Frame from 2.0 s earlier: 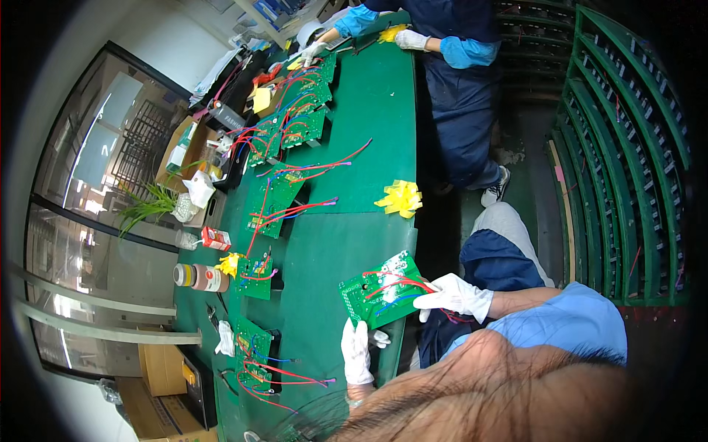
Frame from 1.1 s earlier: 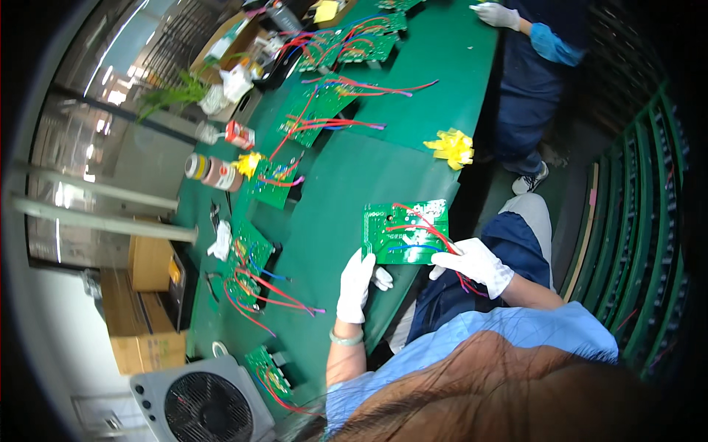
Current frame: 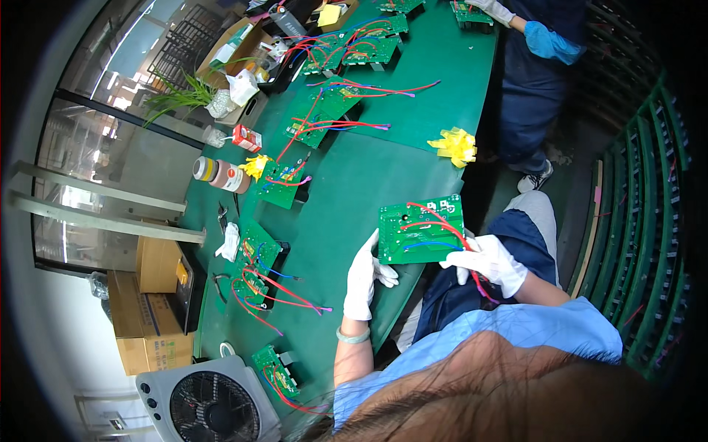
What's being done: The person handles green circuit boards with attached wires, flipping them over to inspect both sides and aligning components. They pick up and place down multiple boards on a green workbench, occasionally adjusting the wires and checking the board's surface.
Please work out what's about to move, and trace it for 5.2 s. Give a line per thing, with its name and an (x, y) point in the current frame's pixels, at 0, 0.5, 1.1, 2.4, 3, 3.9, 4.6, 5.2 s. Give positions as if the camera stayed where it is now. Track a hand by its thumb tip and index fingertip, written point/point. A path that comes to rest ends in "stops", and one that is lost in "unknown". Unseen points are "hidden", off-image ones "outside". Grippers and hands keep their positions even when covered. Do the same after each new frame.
green circuit board with red and blue wires: (421, 230) (484, 118) (474, 69) (467, 72) stops
green circuit board with red and blue wires: (275, 372) (275, 372) (275, 372) (349, 309) (364, 256) (381, 262) stops
left hand: (367, 250)/(378, 236) (372, 249)/(386, 237) (389, 245)/(396, 231) (345, 302)/(315, 292) (321, 254)/(307, 246) (356, 258)/(346, 245) (360, 264)/(348, 243) (362, 263)/(348, 242)
right hand: (451, 258)/(448, 264) (519, 148)/(509, 157) (502, 87)/(510, 81) (404, 218)/(397, 209) (462, 250)/(444, 248) (424, 255)/(422, 238) (425, 255)/(423, 243) (423, 254)/(406, 241)

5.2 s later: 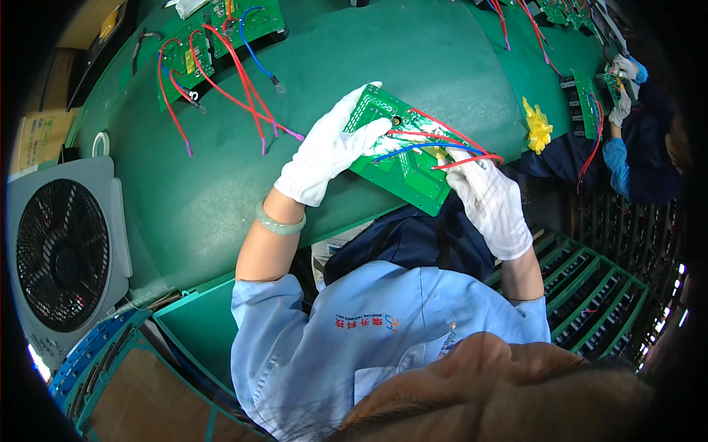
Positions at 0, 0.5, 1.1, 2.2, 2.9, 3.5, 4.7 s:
green circuit board with red and blue wires: (407, 149) (407, 149) (404, 147) (414, 147) (424, 152) (425, 154) (409, 148)
thin metal blade tool: hidden hidden (556, 149) (488, 208) (412, 200) (459, 219) (545, 211)
left hand: (385, 129)/(379, 90) (388, 132)/(382, 92) (386, 125)/(373, 88) (368, 102)/(380, 96) (395, 132)/(394, 106) (394, 130)/(393, 107) (375, 115)/(371, 92)
right hand: (454, 181)/(453, 154) (464, 165)/(452, 143) (556, 179)/(564, 155) (469, 202)/(471, 184) (439, 205)/(432, 182) (491, 217)/(480, 195) (527, 183)/(534, 166)

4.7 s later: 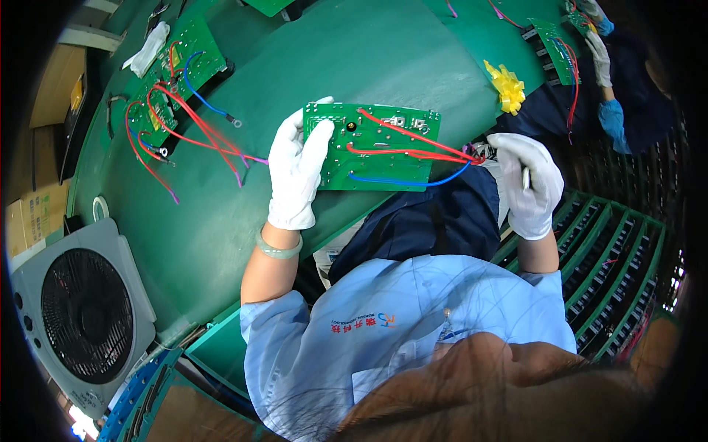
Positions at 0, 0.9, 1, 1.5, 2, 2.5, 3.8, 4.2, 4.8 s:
thin metal blade tool: (525, 177) (511, 142) (509, 137) (491, 154) (473, 171) (455, 186) (403, 169) (392, 164) (377, 159)
left hand: (327, 125)/(321, 102) (333, 125)/(327, 104) (331, 124)/(325, 103) (329, 121)/(323, 101) (332, 122)/(324, 103) (335, 122)/(327, 99) (316, 115)/(323, 103) (307, 121)/(323, 105) (309, 121)/(324, 105)
right hand: (501, 151)/(501, 132) (478, 152)/(463, 133) (487, 161)/(466, 129) (454, 177)/(457, 109) (444, 186)/(441, 158) (442, 179)/(444, 164) (400, 182)/(390, 164) (399, 168)/(385, 148) (403, 169)/(385, 152)

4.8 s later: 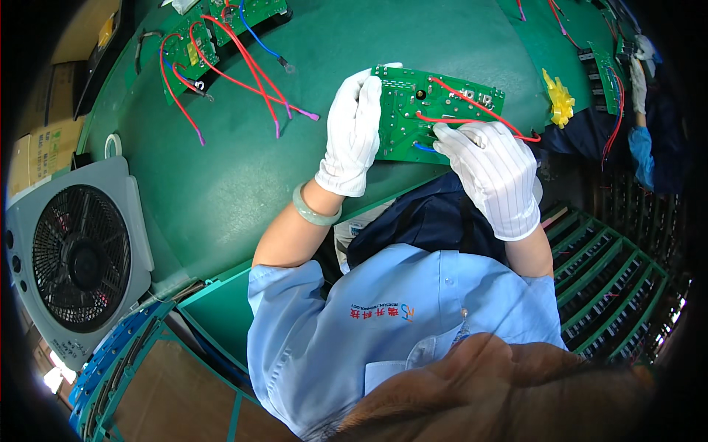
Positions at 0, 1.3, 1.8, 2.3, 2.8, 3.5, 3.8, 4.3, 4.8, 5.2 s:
green circuit board with red and blue wires: (437, 116) (438, 117) (437, 118) (439, 120) (432, 122) (425, 121) (429, 128) (420, 117) (427, 121) (432, 119)
thin metal blade tool: (435, 136) (435, 136) (427, 145) hidden hidden (458, 182) (477, 203) hidden hidden hidden
left hand: (373, 81)/(389, 70) (373, 83)/(385, 71) (369, 83)/(386, 72) (368, 83)/(389, 72) (365, 82)/(386, 75) (382, 94)/(378, 74) (387, 94)/(383, 77) (376, 84)/(374, 69) (386, 85)/(381, 67) (353, 78)/(383, 70)
right hand: (457, 153)/(447, 131) (453, 155)/(448, 131) (447, 160)/(444, 142) (534, 134)/(544, 134) (548, 135)/(558, 127) (472, 172)/(467, 129) (474, 198)/(481, 148) (515, 138)/(513, 119) (498, 150)/(500, 133) (542, 133)/(547, 106)

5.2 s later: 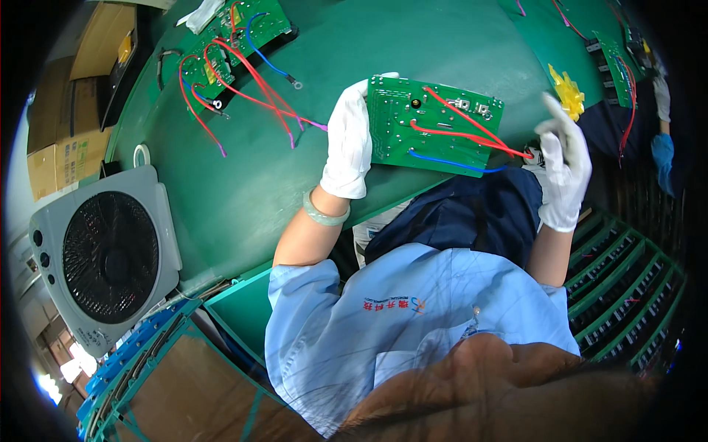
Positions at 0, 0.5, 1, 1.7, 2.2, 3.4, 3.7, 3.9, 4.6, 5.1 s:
green circuit board with red and blue wires: (433, 125) (433, 123) (438, 124) (446, 125) (446, 126) (446, 124) (447, 123) (446, 122) (438, 109) (439, 110)
thin metal blade tool: hidden hidden hidden hidden hidden (521, 138) (522, 138) (521, 137) (518, 116) (517, 118)
left hand: (352, 92)/(383, 80) (341, 89)/(386, 78) (358, 81)/(394, 82) (390, 114)/(405, 76) (394, 115)/(406, 73) (389, 107)/(399, 73) (387, 105)/(395, 71) (381, 105)/(396, 76) (378, 109)/(380, 97) (385, 106)/(385, 100)
right hand: (544, 132)/(549, 102) (483, 195)/(487, 183) (498, 160)/(499, 133) (511, 135)/(510, 112) (506, 140)/(500, 119) (503, 130)/(495, 116) (503, 128)/(494, 115) (502, 125)/(494, 112) (500, 115)/(498, 94) (493, 121)/(493, 96)

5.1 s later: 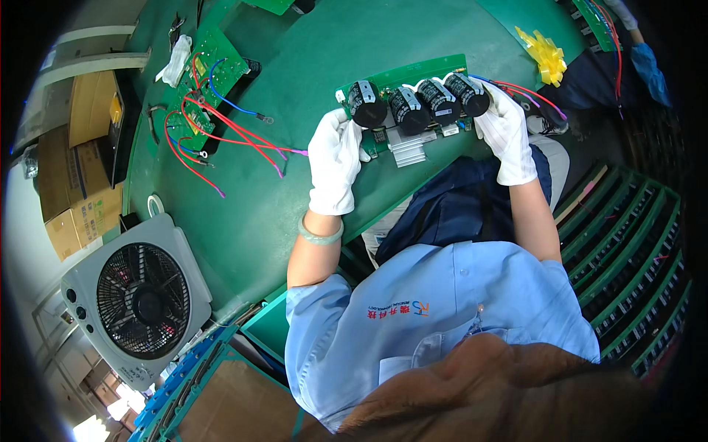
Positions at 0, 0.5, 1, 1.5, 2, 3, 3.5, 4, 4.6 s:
green circuit board with red and blue wires: (412, 107) (411, 105) (415, 98) (416, 122) (402, 125) (400, 124) (400, 123) (406, 122) (407, 120)
thin metal blade tool: (495, 94) (496, 95) (496, 97) hidden hidden hidden hidden (458, 33) (481, 56)
left hand: (356, 118)/(357, 112) (355, 114)/(360, 107) (363, 111)/(356, 90) (393, 127)/(361, 91) (382, 127)/(356, 96) (378, 126)/(352, 94) (375, 126)/(349, 95) (358, 126)/(346, 95) (361, 118)/(350, 92)
right hand: (470, 104)/(466, 78) (472, 101)/(469, 77) (472, 94)/(471, 84) (540, 124)/(532, 67) (428, 109)/(399, 89) (435, 103)/(415, 86) (436, 93)/(408, 72) (461, 51)/(464, 37) (488, 65)/(491, 49)

